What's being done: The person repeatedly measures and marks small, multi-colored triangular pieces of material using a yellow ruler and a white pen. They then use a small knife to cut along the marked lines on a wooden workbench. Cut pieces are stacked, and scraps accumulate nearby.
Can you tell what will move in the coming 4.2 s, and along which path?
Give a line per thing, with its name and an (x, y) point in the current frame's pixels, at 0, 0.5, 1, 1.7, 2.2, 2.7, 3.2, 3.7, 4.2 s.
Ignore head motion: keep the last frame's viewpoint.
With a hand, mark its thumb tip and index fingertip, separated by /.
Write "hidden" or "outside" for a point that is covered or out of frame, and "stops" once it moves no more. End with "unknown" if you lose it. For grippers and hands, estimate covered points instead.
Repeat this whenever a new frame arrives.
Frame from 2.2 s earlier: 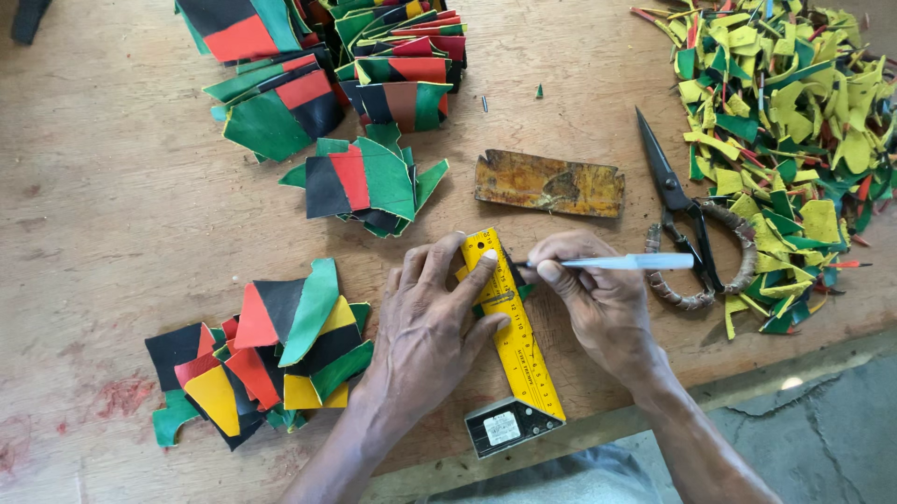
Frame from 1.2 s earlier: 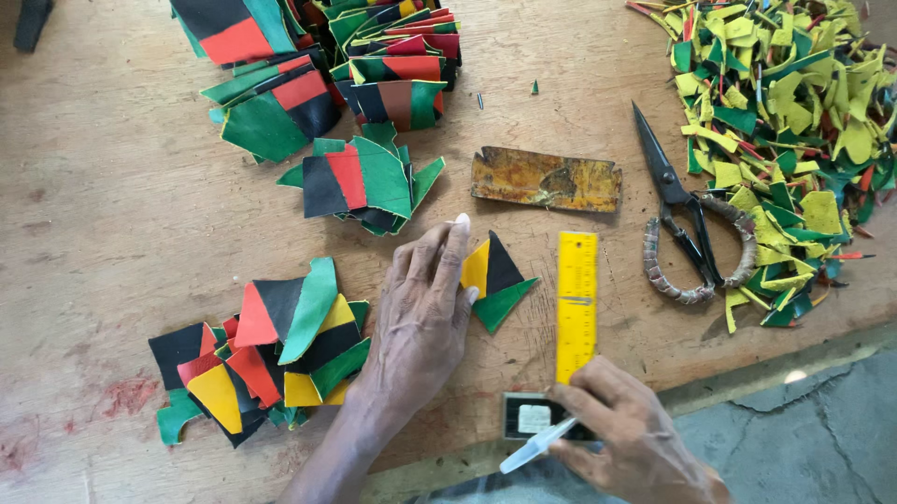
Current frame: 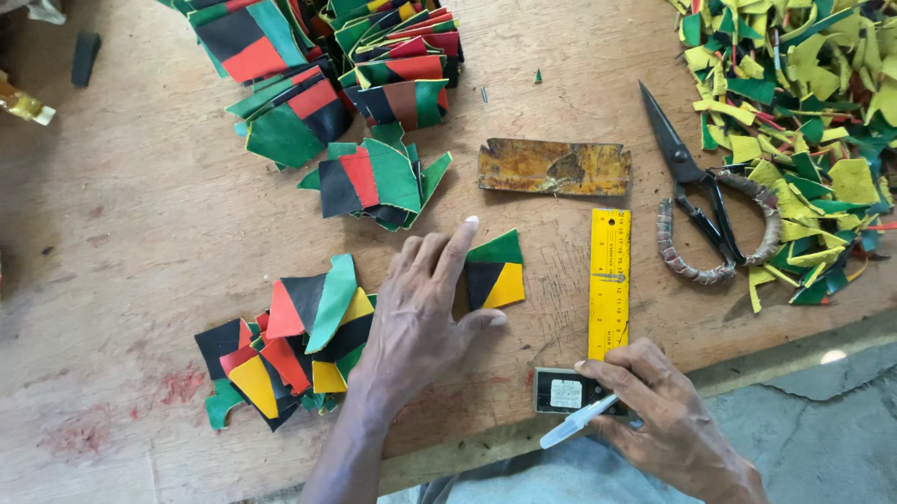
white pen: (583, 419) (488, 429) (487, 427) (489, 431) (654, 319) (627, 303) (604, 244) (489, 384) (606, 155)
yellow try square ruler: (608, 308) (518, 306) (517, 298) (519, 299) (519, 304) (514, 302) (510, 303) (513, 305) (569, 311)
green and black leather patch with yellow triangle: (493, 272) (484, 266) (485, 270) (485, 272) (482, 271) (477, 266) (473, 264) (480, 272) (492, 268)
left hand: (502, 323)/(466, 215) (482, 306)/(482, 222) (481, 304)/(495, 249) (482, 303)/(495, 252) (506, 310)/(491, 255) (502, 309)/(502, 255) (499, 309)/(500, 253) (488, 316)/(463, 230) (468, 279)/(469, 245)
right hand: (590, 426)/(581, 369) (525, 427)/(507, 374) (513, 425)/(500, 370) (516, 427)/(501, 374) (577, 318)/(567, 302) (555, 304)/(554, 291) (537, 248)/(538, 239) (517, 407)/(508, 342) (591, 209)/(620, 147)

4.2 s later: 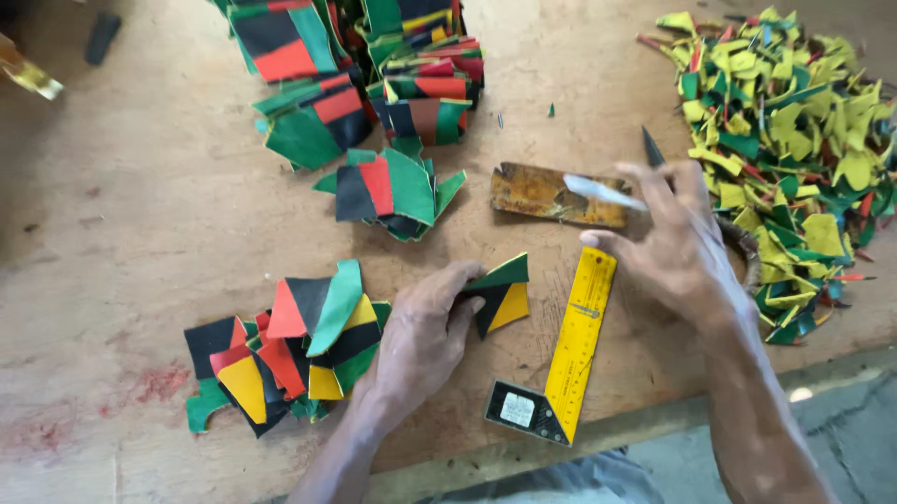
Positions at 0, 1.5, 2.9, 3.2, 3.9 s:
white pen: (610, 195) (575, 201) (585, 205) (586, 217) (583, 193)
worn brown rectangular template: (561, 196) (551, 241) (548, 236) (548, 243) (542, 219)
green and black leather patch with yellow triangle: (500, 293) (533, 244) (535, 249) (534, 258) (520, 247)
left hand: (476, 302)/(480, 269) (515, 247)/(504, 215) (507, 253)/(501, 220) (506, 258)/(500, 228) (497, 242)/(495, 225)
right hand: (593, 244)/(623, 188) (569, 227)/(565, 221) (570, 248)/(565, 219) (567, 251)/(569, 235) (565, 234)/(569, 213)

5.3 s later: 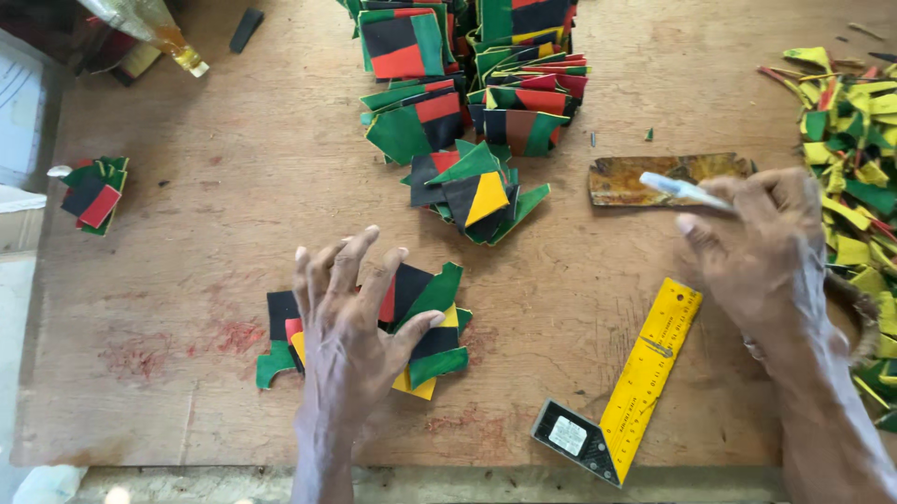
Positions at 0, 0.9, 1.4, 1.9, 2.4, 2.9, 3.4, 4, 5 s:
white pen: (690, 192) (604, 479) (538, 466) (540, 464) (541, 464) (543, 466) (766, 372) (706, 363) (569, 434)
yellow try square ruler: (648, 377) (662, 364) (585, 340) (586, 338) (588, 338) (589, 339) (597, 339) (590, 337) (597, 334)
red, black and green leather patch: (413, 293) (578, 296) (610, 299) (609, 301) (610, 300) (608, 300) (609, 299) (603, 296) (583, 298)
left hand: (437, 315)/(399, 253) (553, 325)/(570, 274) (558, 312)/(584, 270) (554, 314)/(585, 276) (571, 326)/(586, 277) (579, 340)/(581, 277) (580, 341)/(592, 283) (576, 342)/(590, 283) (563, 327)/(567, 241)
right hand: (679, 229)/(705, 195) (628, 487)/(625, 413) (577, 461)/(553, 399) (579, 462)/(557, 397) (581, 464)/(557, 398) (584, 462)/(558, 398) (684, 349)/(674, 330) (633, 348)/(634, 336) (589, 462)/(597, 408)

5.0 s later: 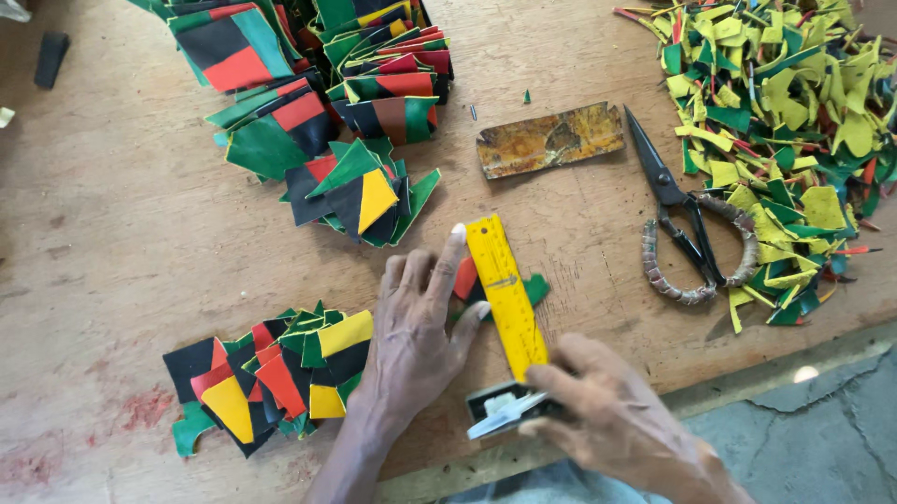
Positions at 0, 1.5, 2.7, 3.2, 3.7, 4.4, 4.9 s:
white pen: (510, 414) (549, 431) (478, 454) (478, 453) (477, 454) (614, 323) (608, 324)
yellow try square ruler: (512, 311) (570, 290) (493, 318) stops
left hand: (477, 315)/(455, 231) (474, 331)/(446, 232) (469, 325)/(452, 240) (468, 327)/(464, 255) (480, 334)/(463, 259) (485, 333)/(479, 267) (483, 333)/(477, 267)
right hand: (534, 435)/(529, 381) (574, 406)/(549, 359) (516, 437)/(484, 390) (513, 437)/(483, 390) (510, 438)/(483, 387) (550, 327)/(546, 318) (543, 330)/(539, 322)

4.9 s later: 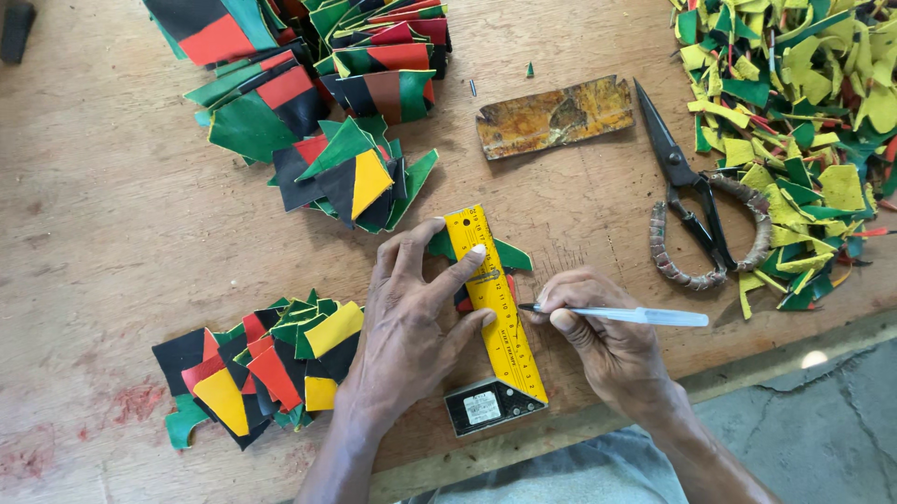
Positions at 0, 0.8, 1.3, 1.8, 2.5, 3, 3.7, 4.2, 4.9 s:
white pen: (617, 315) (591, 245) (583, 335) (572, 350) (569, 356) (572, 364) (552, 440) (487, 462) (486, 464)
yellow try square ruler: (496, 309) (490, 314) (615, 274) (611, 271) (607, 272) (608, 273) (572, 285) (479, 322) (481, 319)
red, black and green leather patch: (499, 269) (496, 270) (484, 274) (431, 229) (336, 186) stops
yellow, black and green striped leather patch: (336, 351) (336, 351) (336, 351) (342, 353) (349, 355) (455, 289) (466, 287) (487, 280) (488, 276)
left hand: (485, 323)/(480, 253) (483, 327)/(468, 248) (479, 330)/(442, 215) (432, 295)/(400, 215) (347, 351)/(344, 321) (447, 292)/(437, 235) (455, 316)/(463, 266) (439, 303)/(455, 258) (458, 305)/(458, 256)
right hand: (549, 321)/(544, 311) (517, 247)/(513, 244) (573, 377)/(574, 312) (563, 387)/(569, 314) (564, 382)/(567, 317) (571, 382)/(570, 320) (558, 409)/(541, 354) (520, 434)/(468, 385) (519, 434)/(471, 381)

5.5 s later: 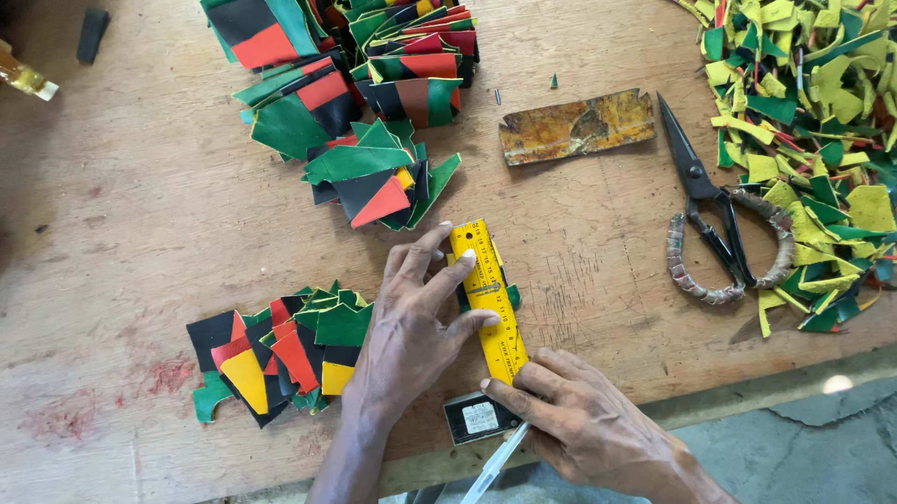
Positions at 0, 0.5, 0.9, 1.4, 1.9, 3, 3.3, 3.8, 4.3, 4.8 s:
white pen: (498, 462) (640, 343) (609, 318) (585, 283) (470, 408) (580, 334) (566, 388) (489, 447) stops
yellow try square ruler: (495, 321) (492, 321) (490, 321) (489, 323) (487, 322) (624, 256) (607, 279) (504, 315) stops
yellow, black and green striped leather patch: (503, 277) (501, 276) (497, 277) (495, 279) (493, 285) (501, 304) (494, 274) (517, 266) stops
left hand: (491, 326)/(472, 260) (492, 325)/(481, 260) (489, 323)/(480, 261) (489, 325)/(477, 262) (456, 295)/(448, 227) (478, 356)/(494, 260) (477, 331)/(484, 263) (475, 316)/(485, 249) stops
right hand: (526, 438)/(486, 386) (560, 323)/(556, 310) (531, 319)/(530, 303) (514, 286)/(515, 272) (506, 419)/(479, 363) (588, 381)/(585, 299) (577, 392)/(574, 335) (524, 433)/(494, 377) stops

